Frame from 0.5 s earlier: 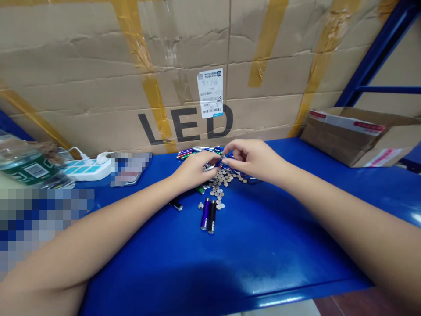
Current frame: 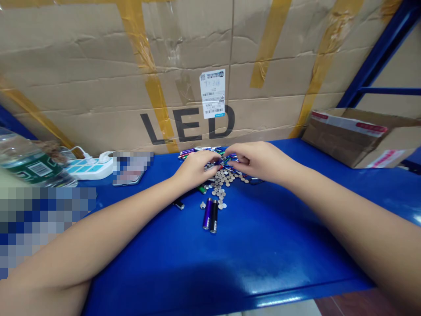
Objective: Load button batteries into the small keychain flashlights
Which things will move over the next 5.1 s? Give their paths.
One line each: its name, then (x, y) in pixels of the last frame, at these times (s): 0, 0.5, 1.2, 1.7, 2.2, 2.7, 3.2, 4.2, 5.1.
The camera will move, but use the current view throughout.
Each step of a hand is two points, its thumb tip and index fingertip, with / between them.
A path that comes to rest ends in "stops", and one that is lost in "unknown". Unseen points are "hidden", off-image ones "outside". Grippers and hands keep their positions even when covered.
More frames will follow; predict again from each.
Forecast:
blue keychain flashlight body: (220, 162) (213, 153) (215, 156) (217, 155) (215, 155) (217, 157) (220, 161) (217, 158) (219, 162)
silver button battery: hidden hidden hidden hidden hidden (227, 179) (224, 156) hidden hidden
left hand: (221, 166)/(222, 162) (213, 158)/(215, 153) (215, 162)/(216, 156) (218, 162)/(219, 155) (215, 161)/(215, 153) (218, 164)/(217, 157) (222, 166)/(223, 162) (218, 164)/(219, 157) (222, 167)/(222, 163)
right hand: (232, 163)/(226, 157) (232, 157)/(226, 145) (225, 166)/(221, 154) (228, 157)/(225, 152) (229, 185)/(227, 186) (230, 179)/(229, 180) (227, 159)/(227, 159) (230, 173)/(227, 178) (226, 156)/(223, 157)

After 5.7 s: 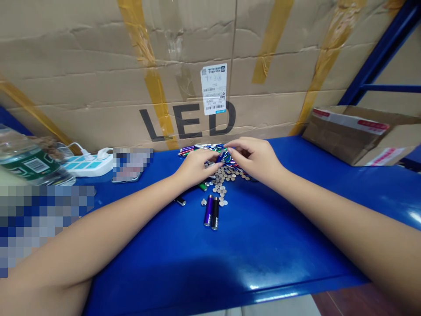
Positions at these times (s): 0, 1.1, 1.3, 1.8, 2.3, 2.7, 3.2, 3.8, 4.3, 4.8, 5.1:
blue keychain flashlight body: (220, 157) (219, 158) (219, 158) (220, 159) (216, 153) (211, 148) (212, 148) (220, 158) (219, 162) stops
silver flashlight end cap: hidden hidden hidden hidden hidden hidden (212, 167) (230, 157) (228, 162) stops
silver button battery: hidden hidden (231, 175) (223, 154) hidden hidden hidden hidden hidden hidden hidden
left hand: (223, 164)/(221, 161) (221, 163)/(220, 160) (221, 164)/(220, 160) (222, 165)/(221, 162) (218, 160)/(219, 156) (211, 154)/(212, 152) (213, 155)/(212, 152) (218, 162)/(221, 158) (224, 165)/(224, 161) (225, 163)/(225, 166) (223, 165)/(225, 166)
right hand: (231, 149)/(224, 149) (235, 179)/(232, 179) (235, 175)/(234, 177) (228, 157)/(224, 156) (227, 161)/(223, 153) (212, 173)/(206, 175) (214, 166)/(211, 168) (232, 158)/(231, 158) (229, 162)/(230, 165) (230, 165)/(232, 166) (234, 166)/(235, 168)

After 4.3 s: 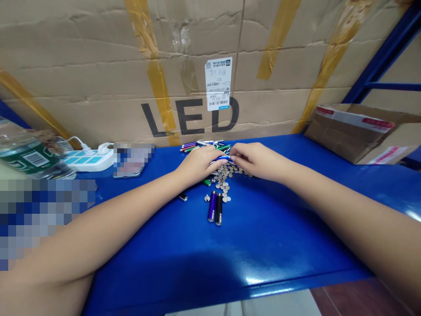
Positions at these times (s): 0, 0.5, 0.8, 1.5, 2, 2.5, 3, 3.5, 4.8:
left hand: (227, 161)/(226, 158) (228, 159)/(228, 162) (227, 161)/(228, 162) (225, 160)/(225, 155) (228, 162)/(228, 162) (227, 164)/(222, 164) (226, 160)/(224, 161) (227, 166)/(219, 165) (227, 164)/(220, 165)
right hand: (232, 158)/(233, 162) (233, 161)/(235, 163) (238, 163)/(238, 164) (227, 151)/(234, 167) (234, 160)/(235, 160) (227, 153)/(233, 165) (240, 157)/(236, 158) (229, 160)/(236, 171) (233, 161)/(231, 157)

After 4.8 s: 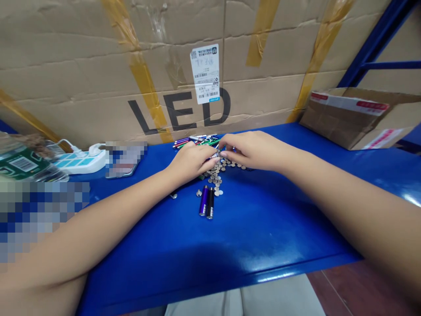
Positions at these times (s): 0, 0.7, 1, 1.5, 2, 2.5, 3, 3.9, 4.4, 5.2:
left hand: (218, 158)/(212, 160) (219, 160)/(211, 160) (218, 159)/(212, 161) (220, 160)/(213, 164) (219, 160)/(215, 160) (219, 159)/(211, 162) (218, 159)/(209, 162) (218, 158)/(211, 161) (219, 158)/(215, 164) (217, 144)/(209, 162)
right hand: (223, 154)/(222, 151) (220, 153)/(229, 162) (222, 156)/(224, 158) (234, 154)/(230, 157) (233, 155)/(233, 161) (219, 156)/(228, 165) (235, 154)/(229, 159) (220, 155)/(228, 165) (227, 152)/(225, 153) (231, 151)/(226, 152)

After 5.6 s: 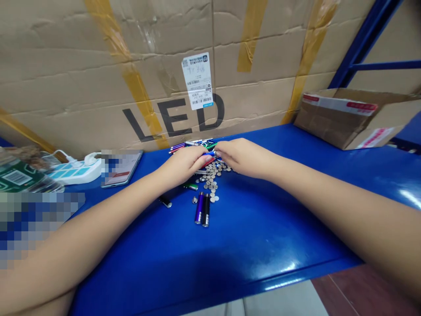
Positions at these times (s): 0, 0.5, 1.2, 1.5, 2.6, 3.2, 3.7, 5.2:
left hand: (210, 155)/(205, 163) (206, 156)/(203, 156) (212, 157)/(217, 153) (209, 153)/(212, 149) (207, 154)/(213, 150) (207, 155)/(212, 149) (210, 157)/(214, 153) (213, 155)/(214, 153)

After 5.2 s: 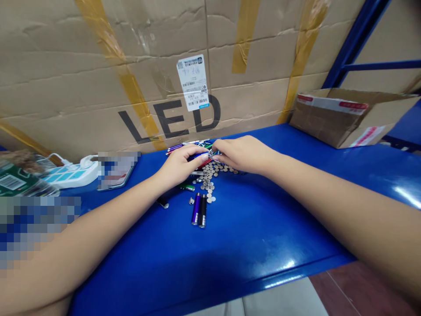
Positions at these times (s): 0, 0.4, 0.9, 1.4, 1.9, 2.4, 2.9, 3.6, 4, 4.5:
left hand: (209, 157)/(210, 154) (212, 155)/(213, 153) (205, 155)/(210, 151) (199, 158)/(207, 155) (202, 146)/(196, 160) (204, 155)/(201, 155) (206, 155)/(202, 155) (203, 156)/(202, 154) (201, 155)/(200, 153) (198, 160)/(198, 163)
right hand: (215, 157)/(217, 154) (221, 151)/(219, 152) (208, 148)/(216, 161) (206, 149)/(210, 163) (210, 146)/(217, 160) (211, 149)/(215, 158) (210, 143)/(219, 160) (212, 135)/(220, 161) (209, 150)/(219, 162) (207, 152)/(216, 165)

